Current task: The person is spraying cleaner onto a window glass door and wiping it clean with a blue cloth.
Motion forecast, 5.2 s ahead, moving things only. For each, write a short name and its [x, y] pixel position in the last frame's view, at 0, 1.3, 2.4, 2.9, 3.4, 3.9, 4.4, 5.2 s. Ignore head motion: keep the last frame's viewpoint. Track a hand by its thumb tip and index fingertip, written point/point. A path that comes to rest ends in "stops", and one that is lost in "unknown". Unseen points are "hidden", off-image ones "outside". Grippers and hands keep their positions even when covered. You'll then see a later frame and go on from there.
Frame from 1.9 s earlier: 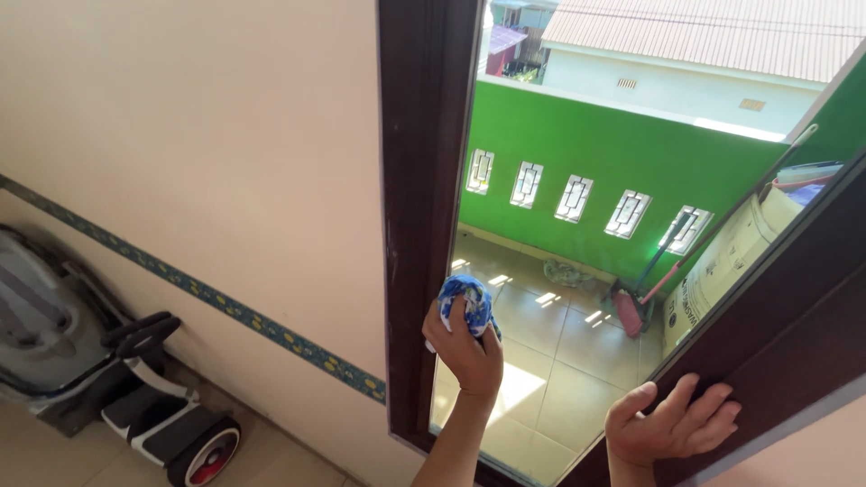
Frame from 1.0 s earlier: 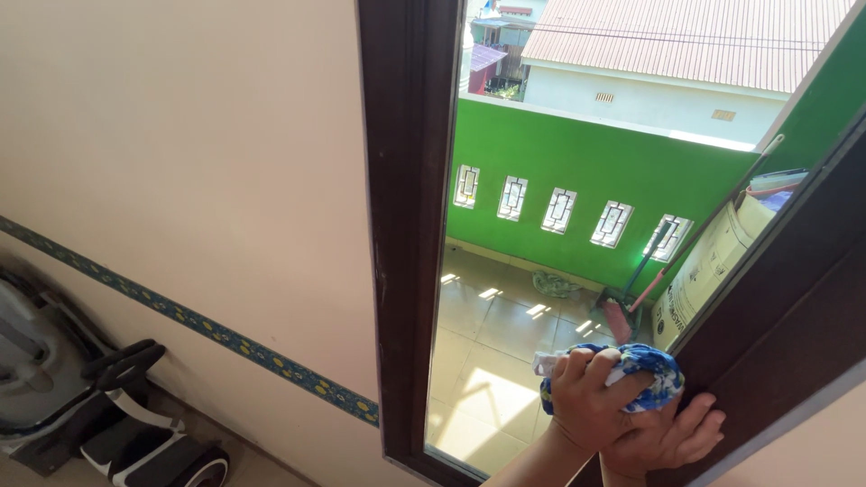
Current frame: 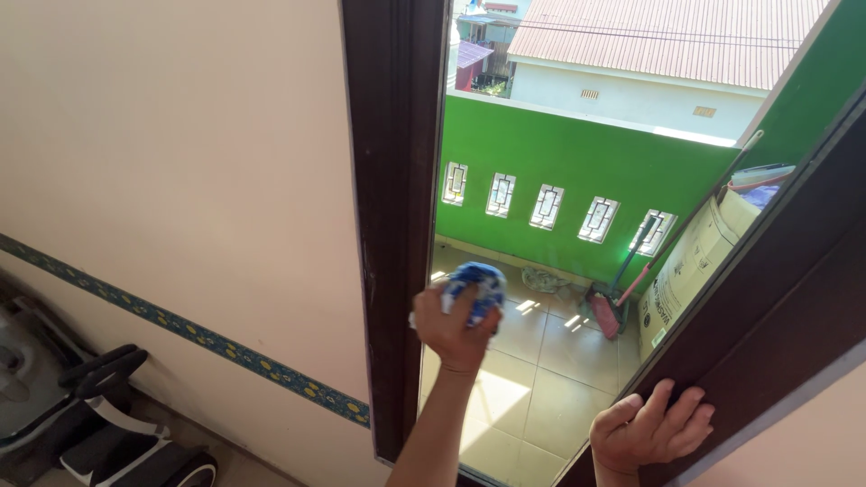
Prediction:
blue patterned cloth: [471, 295] [649, 333] [528, 239] [626, 328] [498, 305] [492, 240] [660, 255] [463, 224]
left hand: [504, 304]/[477, 285] [686, 366]/[674, 333] [551, 247]/[528, 222] [665, 358]/[651, 330] [514, 328]/[509, 298] [526, 251]/[499, 230] [706, 284]/[681, 246] [495, 228]/[469, 210]
right hand: [638, 398]/[669, 379] [642, 398]/[670, 381] [627, 397]/[652, 384] [626, 398]/[649, 386] [662, 362]/[699, 349] [664, 362]/[699, 348] [677, 355]/[708, 340] [683, 362]/[715, 342]

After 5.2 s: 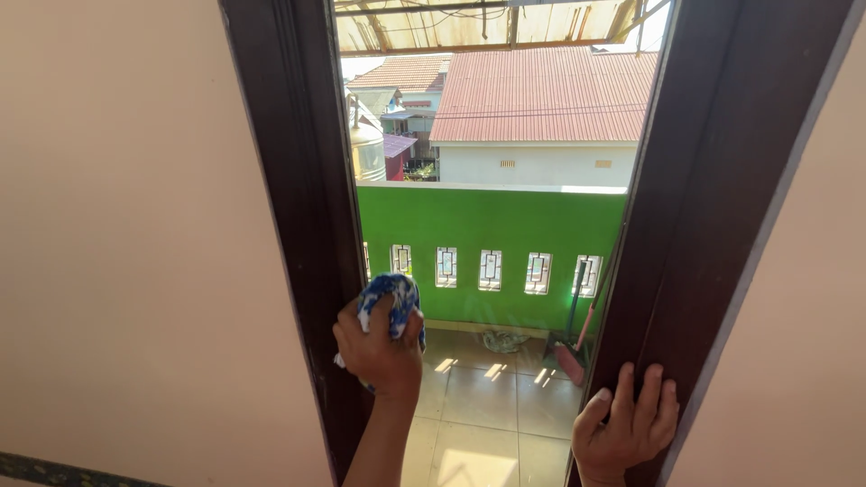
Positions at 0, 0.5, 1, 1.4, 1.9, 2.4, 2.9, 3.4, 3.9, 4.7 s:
blue patterned cloth: [390, 308] [439, 220] [582, 282] [482, 317] [434, 236] [542, 351] [418, 365] [458, 324] [553, 385] [407, 401]
left hand: [420, 306]/[392, 295] [473, 226]/[442, 204] [622, 300]/[596, 269] [514, 341]/[498, 311] [467, 252]/[432, 224] [565, 363]/[567, 342] [439, 385]/[421, 358] [491, 333]/[467, 313] [571, 395]/[573, 375] [421, 393]/[401, 391]

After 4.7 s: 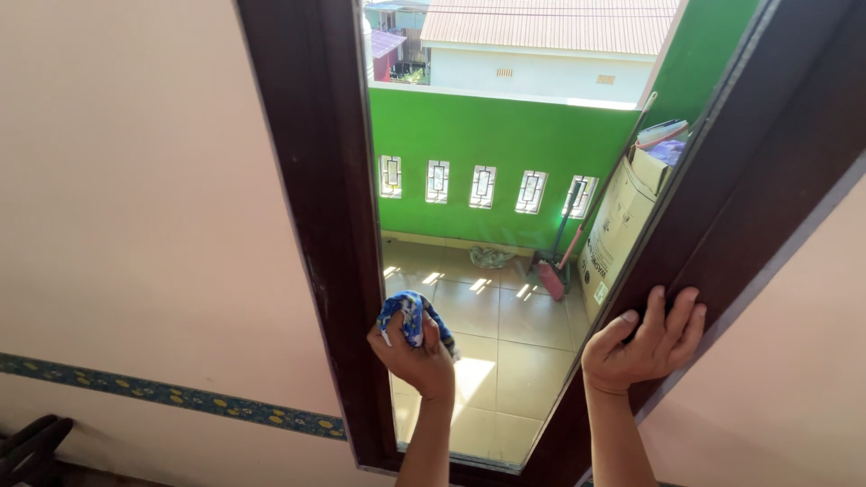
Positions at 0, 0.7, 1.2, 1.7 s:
blue patterned cloth: [414, 322] [521, 350] [458, 339] [468, 326]
left hand: [429, 314]/[408, 312] [530, 371]/[526, 341] [469, 340]/[449, 322] [456, 335]/[455, 323]
right hand: [636, 315]/[660, 290] [638, 320]/[662, 295] [532, 356]/[555, 332] [460, 352]/[475, 329]

